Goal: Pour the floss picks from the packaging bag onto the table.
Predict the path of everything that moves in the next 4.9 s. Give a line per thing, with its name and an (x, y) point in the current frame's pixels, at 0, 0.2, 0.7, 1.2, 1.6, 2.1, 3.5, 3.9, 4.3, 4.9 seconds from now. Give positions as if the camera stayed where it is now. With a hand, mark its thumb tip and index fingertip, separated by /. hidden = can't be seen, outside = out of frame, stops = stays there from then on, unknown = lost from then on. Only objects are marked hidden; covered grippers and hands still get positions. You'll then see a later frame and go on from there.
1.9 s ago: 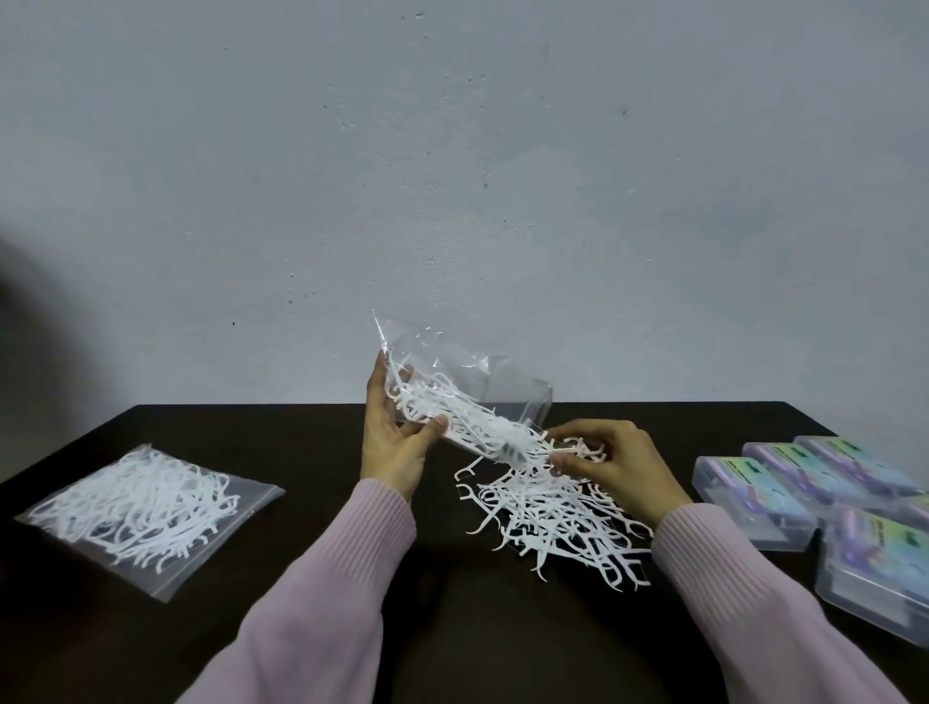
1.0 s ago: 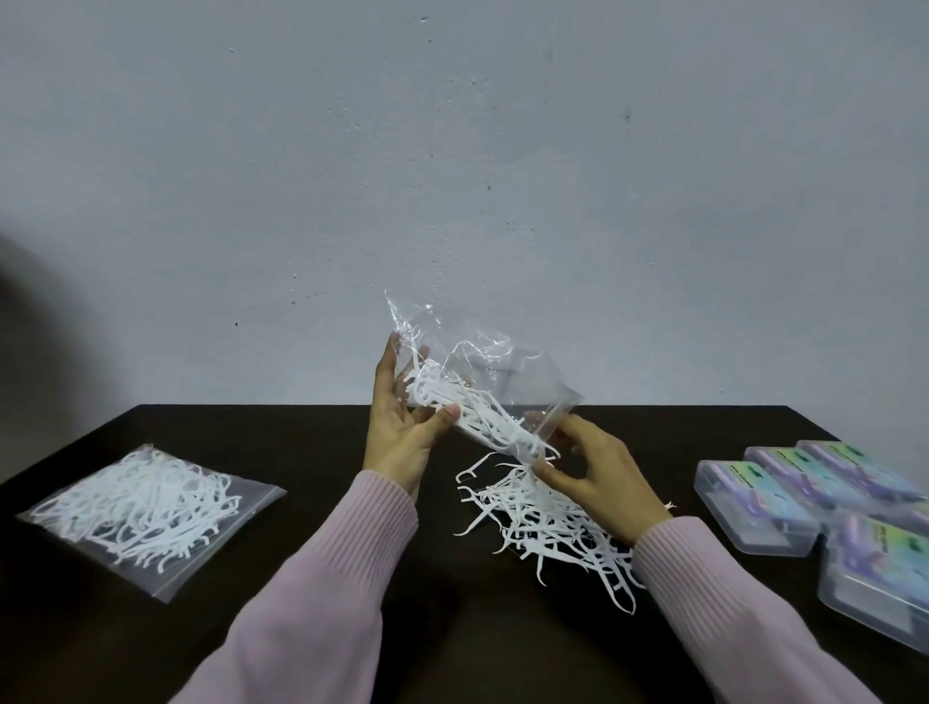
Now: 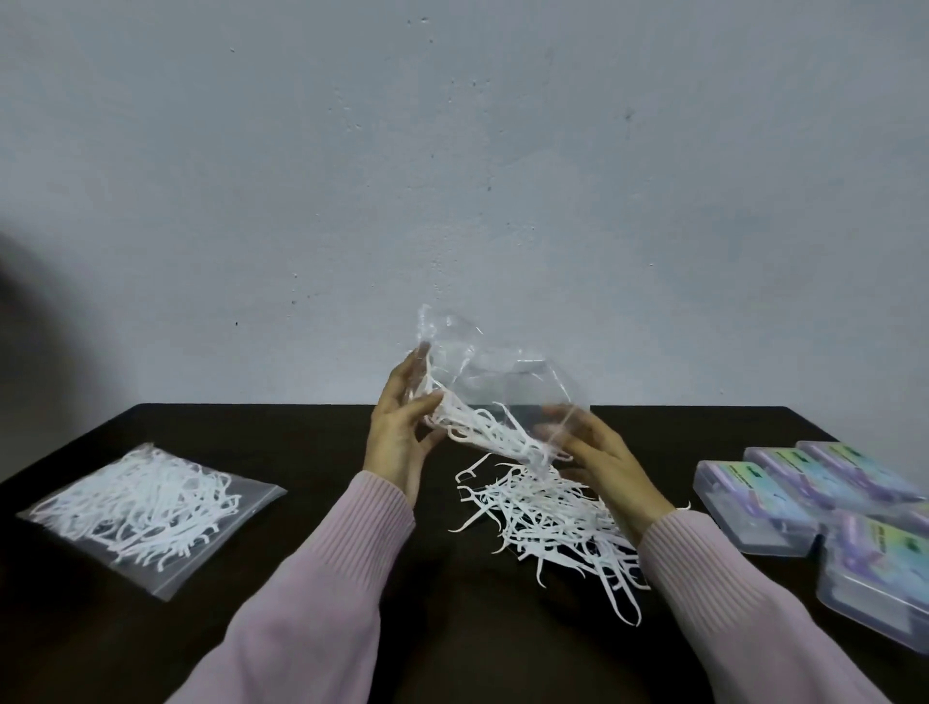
clear plastic zip bag: (496, 395) (497, 391) (502, 381) (508, 385) (512, 381) (496, 376) (496, 369) (486, 355) (414, 397) (256, 477)
left hand: (443, 392)/(427, 338) (435, 381)/(432, 338) (440, 405)/(426, 342) (447, 397)/(428, 338) (479, 427)/(440, 338) (463, 412)/(427, 332) (413, 366)/(414, 330) (416, 380)/(409, 348) (324, 397)/(319, 370) (163, 476)/(183, 455)
right hand: (544, 425)/(533, 409) (548, 435)/(542, 415) (533, 443)/(521, 432) (530, 454)/(516, 451) (535, 454)/(517, 440) (531, 465)/(531, 461) (527, 456)/(540, 419) (524, 405)/(529, 384) (481, 413)/(485, 405) (350, 439)/(338, 421)

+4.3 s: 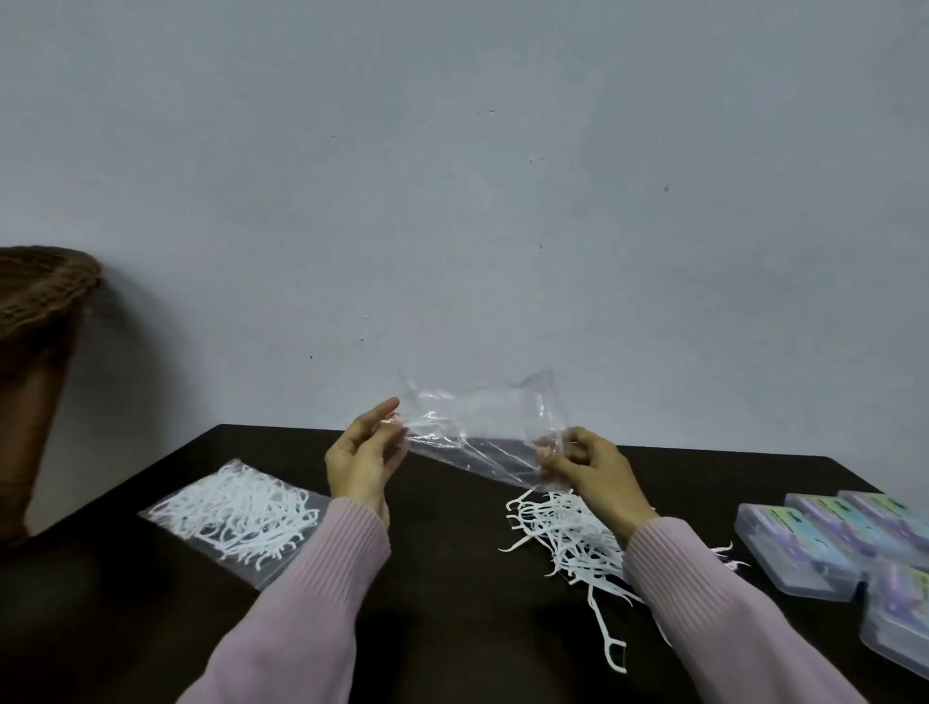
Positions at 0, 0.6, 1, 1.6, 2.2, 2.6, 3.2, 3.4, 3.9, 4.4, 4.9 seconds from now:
clear plastic zip bag: (482, 428) (371, 486) (231, 561) (146, 624) (174, 603) (172, 613) (203, 614) (196, 614) (199, 590) (125, 601) (125, 601)
single white floss pick: hidden hidden hidden hidden (32, 665) (32, 665) (32, 665) (41, 655) (247, 564) (449, 527) hidden
left hand: (401, 425)/(398, 402) (273, 485)/(288, 468) (83, 552)/(130, 511) (10, 598)/(87, 544) (24, 621)/(54, 561) outside/(55, 561) (22, 624)/(79, 558) (15, 623)/(75, 562) (38, 625)/(71, 549) (213, 528)/(243, 467) (527, 536)/(513, 483)
right hand: (536, 446)/(539, 438) (423, 463)/(411, 446) (278, 543)/(297, 499) (150, 593)/(168, 555) (206, 589)/(219, 581) (111, 633)/(93, 613) (134, 635)/(119, 603) (115, 638)/(106, 606) (289, 568)/(268, 553) (467, 514)/(461, 515) (590, 527)/(597, 511)

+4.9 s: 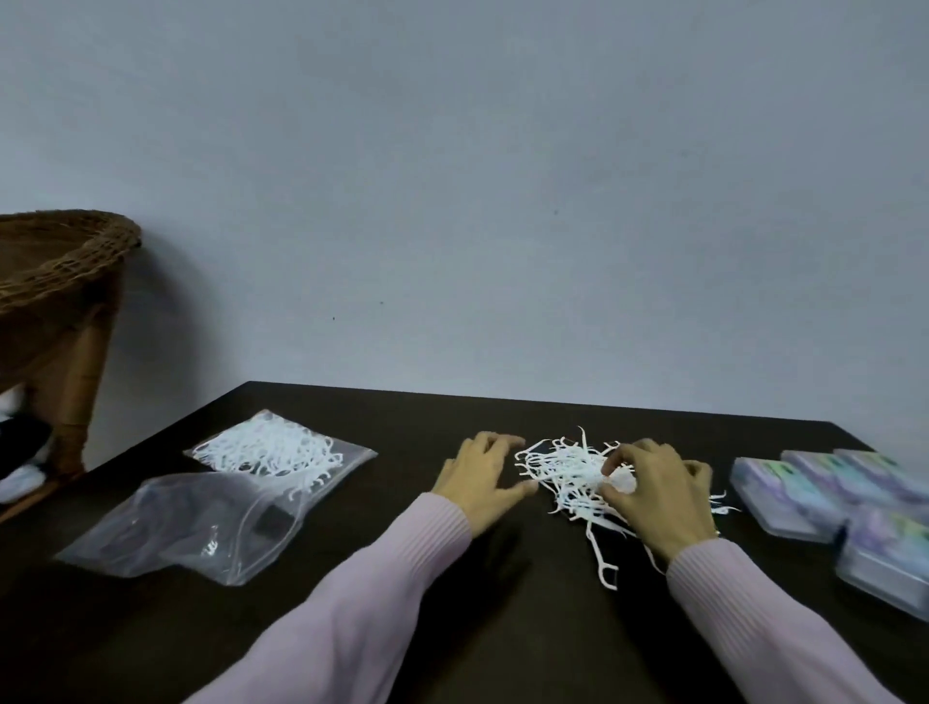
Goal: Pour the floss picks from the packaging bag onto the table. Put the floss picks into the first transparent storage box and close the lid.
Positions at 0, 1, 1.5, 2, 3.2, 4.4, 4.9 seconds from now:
clear plastic zip bag: (189, 525) (189, 525) (189, 525) (215, 518) (193, 535) (242, 516) (242, 516)
pile of white floss picks: (588, 482) (545, 466) (533, 471) stops
transparent lidded storage box: (784, 498) (784, 498) (784, 498) (784, 498) (784, 498) (784, 498) (727, 460)
left hand: (536, 477)/(525, 433) (536, 480)/(534, 435) (382, 427)/(412, 414) (159, 499)/(187, 487) (150, 515)/(114, 488) (653, 506)/(643, 460) (653, 476)/(640, 443)
right hand: (595, 471)/(602, 458) (544, 458)/(564, 431) (390, 471)/(380, 459) (204, 494)/(211, 471) (211, 562)/(237, 516) (669, 486)/(676, 446) (682, 483)/(699, 432)

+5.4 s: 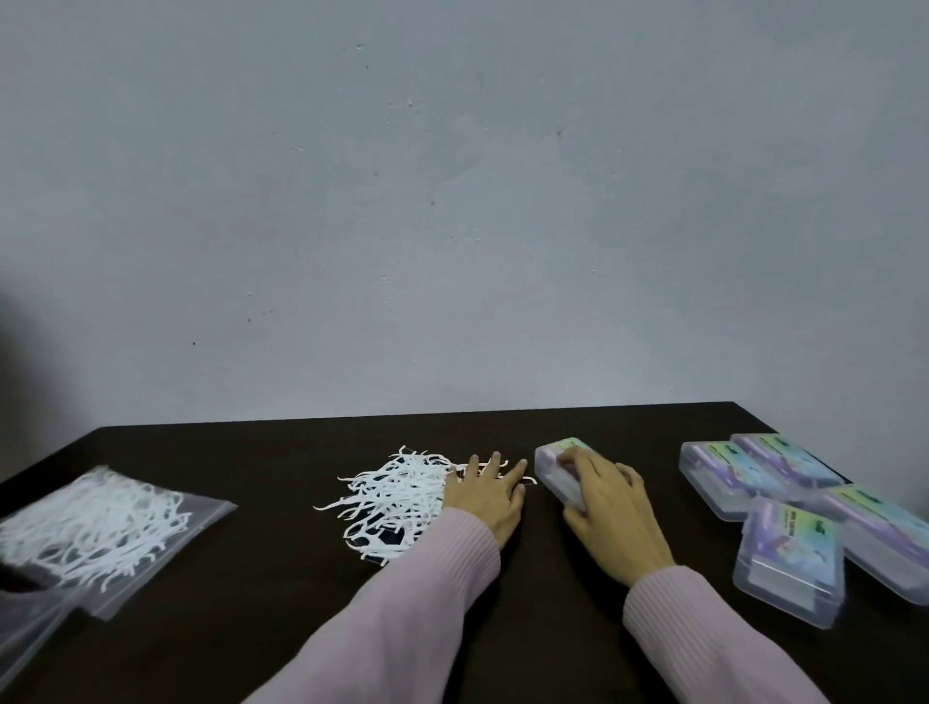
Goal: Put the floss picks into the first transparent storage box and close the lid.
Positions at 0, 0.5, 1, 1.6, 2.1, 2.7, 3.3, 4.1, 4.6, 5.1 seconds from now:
pile of white floss picks: (402, 498) (367, 510) (363, 512) (363, 512) (363, 512) (409, 530) (369, 523) (364, 528) (370, 515) (370, 515)
transparent lidded storage box: (566, 469) (561, 467) (552, 466) (543, 468) (549, 480) (541, 484) (532, 479) stops
small bunch of floss picks: hidden hidden hidden hidden hidden hidden hidden (347, 521) (372, 498) (465, 439)
small bunch of floss picks: hidden hidden hidden hidden hidden hidden hidden (434, 504) (462, 476) (547, 447)
left hand: (520, 478)/(521, 450) (486, 464)/(489, 434) (525, 486)/(530, 468) (508, 470)/(512, 455) (458, 469)/(477, 430) (388, 483)/(412, 465) (376, 560)/(399, 508) (363, 517)/(372, 508) (366, 504)/(364, 505) (454, 447)/(452, 444)
right hand: (558, 494)/(558, 441) (547, 491)/(567, 446) (525, 486)/(558, 422) (524, 487)/(557, 439) (544, 501)/(581, 432) (531, 513)/(540, 487) (401, 541)/(386, 497) (431, 507)/(433, 497) (469, 478)/(465, 482) (557, 450)/(557, 445)

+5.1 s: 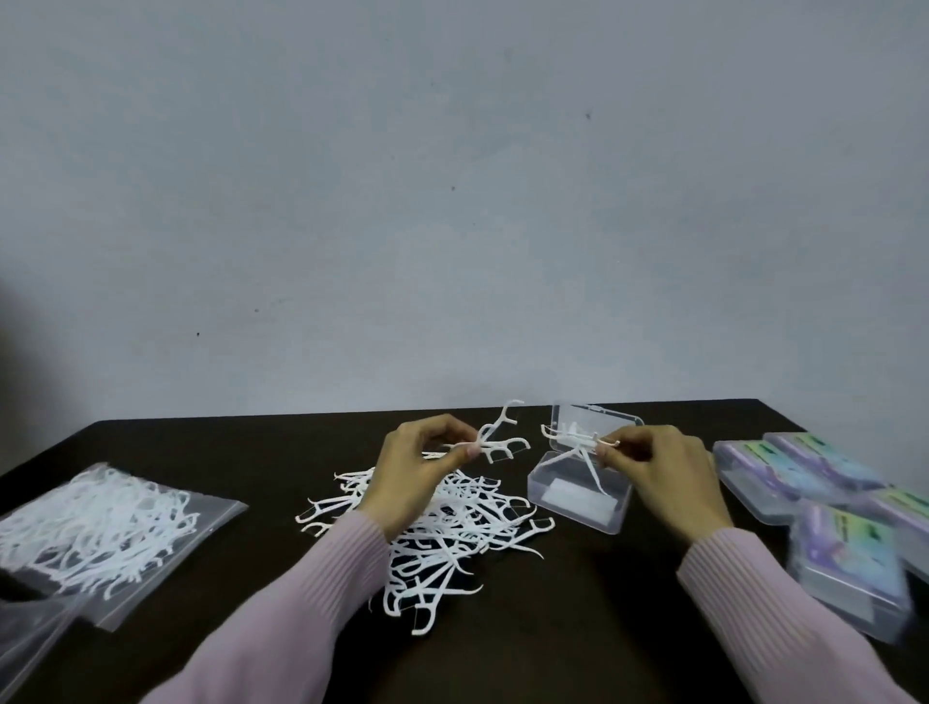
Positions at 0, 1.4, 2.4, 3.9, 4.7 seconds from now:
small bunch of floss picks: (493, 437) (570, 489) (567, 495) hidden hidden
small bunch of floss picks: (578, 446) (587, 492) (579, 498) hidden hidden
small bunch of floss picks: hidden hidden hidden (397, 503) (441, 449)
small bunch of floss picks: hidden hidden hidden (474, 493) (556, 438)
left hand: (482, 445)/(480, 442) (561, 474)/(568, 459) (544, 473)/(561, 459) (397, 509)/(409, 483) (425, 465)/(427, 452)
right hand: (590, 449)/(588, 444) (589, 479)/(579, 461) (585, 474)/(568, 479) (470, 502)/(469, 481) (573, 443)/(569, 428)

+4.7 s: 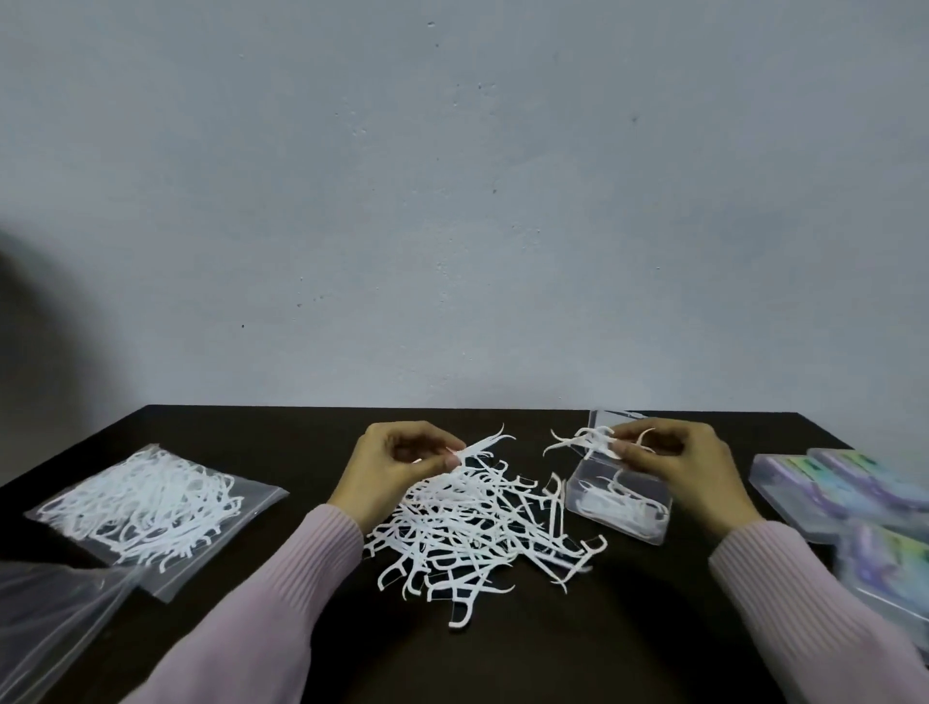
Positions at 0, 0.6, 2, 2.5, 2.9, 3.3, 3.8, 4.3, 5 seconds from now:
small bunch of floss picks: (478, 447) (610, 457) (605, 486) (604, 501) hidden hidden hidden hidden hidden
small bunch of floss picks: (592, 443) (635, 480) (635, 472) (623, 502) hidden hidden hidden hidden hidden
left hand: (462, 463)/(464, 450) (589, 461)/(599, 443) (589, 463)/(591, 444) (596, 469)/(595, 460) (587, 470)/(598, 466) (499, 529)/(503, 493) (473, 573)/(489, 499) (458, 533)/(466, 506) (455, 515)/(458, 500)
right hand: (610, 449)/(606, 433) (642, 485)/(629, 462) (645, 453)/(648, 444) (632, 483)/(620, 477) (605, 480)/(587, 480) (529, 556)/(553, 502) (524, 531)/(526, 521) (522, 522)/(528, 520) (554, 503)/(543, 494)

